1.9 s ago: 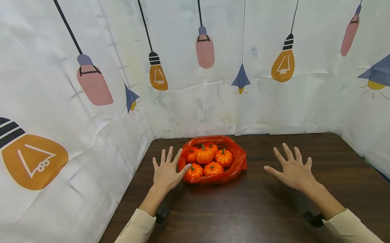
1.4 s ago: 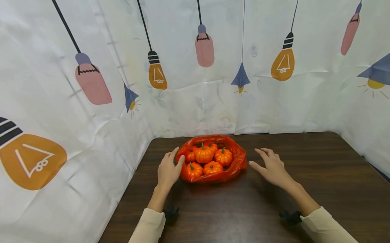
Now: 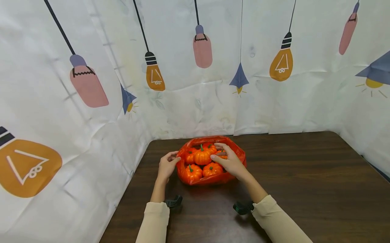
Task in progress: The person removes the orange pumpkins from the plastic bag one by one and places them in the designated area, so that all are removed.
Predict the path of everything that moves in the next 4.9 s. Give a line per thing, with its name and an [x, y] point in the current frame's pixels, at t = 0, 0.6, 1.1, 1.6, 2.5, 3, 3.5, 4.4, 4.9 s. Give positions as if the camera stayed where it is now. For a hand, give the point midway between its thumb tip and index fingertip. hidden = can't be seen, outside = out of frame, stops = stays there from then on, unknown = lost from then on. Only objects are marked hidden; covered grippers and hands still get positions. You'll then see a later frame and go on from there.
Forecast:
small orange pumpkin: [203, 156] [203, 156] [203, 156] [203, 156] [205, 156] [208, 155] [214, 153] [230, 147] [238, 144]
right hand: [207, 151] [201, 151] [199, 151] [198, 153] [198, 154] [201, 155] [208, 153] [225, 146] [234, 143]

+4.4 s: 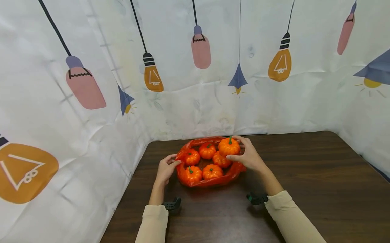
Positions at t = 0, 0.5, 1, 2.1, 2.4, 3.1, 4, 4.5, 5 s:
small orange pumpkin: [229, 148] [237, 145] [247, 143] [255, 148] stops
right hand: [224, 147] [233, 144] [243, 141] [252, 147] [251, 148] [251, 149] [250, 147] stops

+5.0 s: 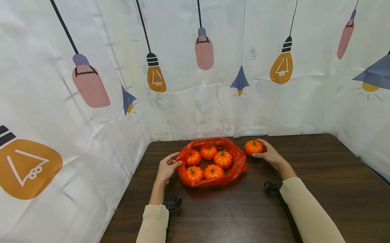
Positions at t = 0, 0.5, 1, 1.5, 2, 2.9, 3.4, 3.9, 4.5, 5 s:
right hand: [251, 147] [255, 147] [258, 147] [254, 141] [234, 146] [220, 155] stops

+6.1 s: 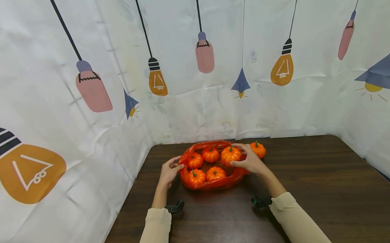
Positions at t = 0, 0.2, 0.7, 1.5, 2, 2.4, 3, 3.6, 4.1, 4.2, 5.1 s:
small orange pumpkin: [231, 156] [233, 155] [239, 153] [252, 147] [261, 146] [267, 146] [272, 147] [277, 151] stops
right hand: [226, 155] [228, 154] [235, 151] [248, 146] [258, 144] [263, 144] [269, 145] [274, 149] stops

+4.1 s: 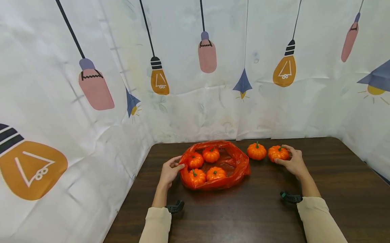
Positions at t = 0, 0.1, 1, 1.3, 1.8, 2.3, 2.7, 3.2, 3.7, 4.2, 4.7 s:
right hand: [275, 153] [274, 153] [275, 151] [274, 150] [274, 149] [274, 149] [274, 149] [277, 148] [276, 144] [234, 149] [214, 159]

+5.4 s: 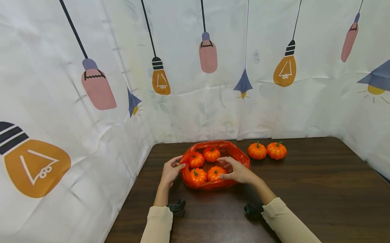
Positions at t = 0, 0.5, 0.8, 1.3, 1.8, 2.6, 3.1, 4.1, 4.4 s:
small orange pumpkin: [217, 174] [217, 174] [217, 175] [217, 175] [218, 174] [221, 169] [223, 166] [247, 164] [251, 163]
right hand: [213, 169] [213, 172] [213, 173] [213, 174] [213, 173] [215, 167] [219, 165] [244, 163] [248, 162]

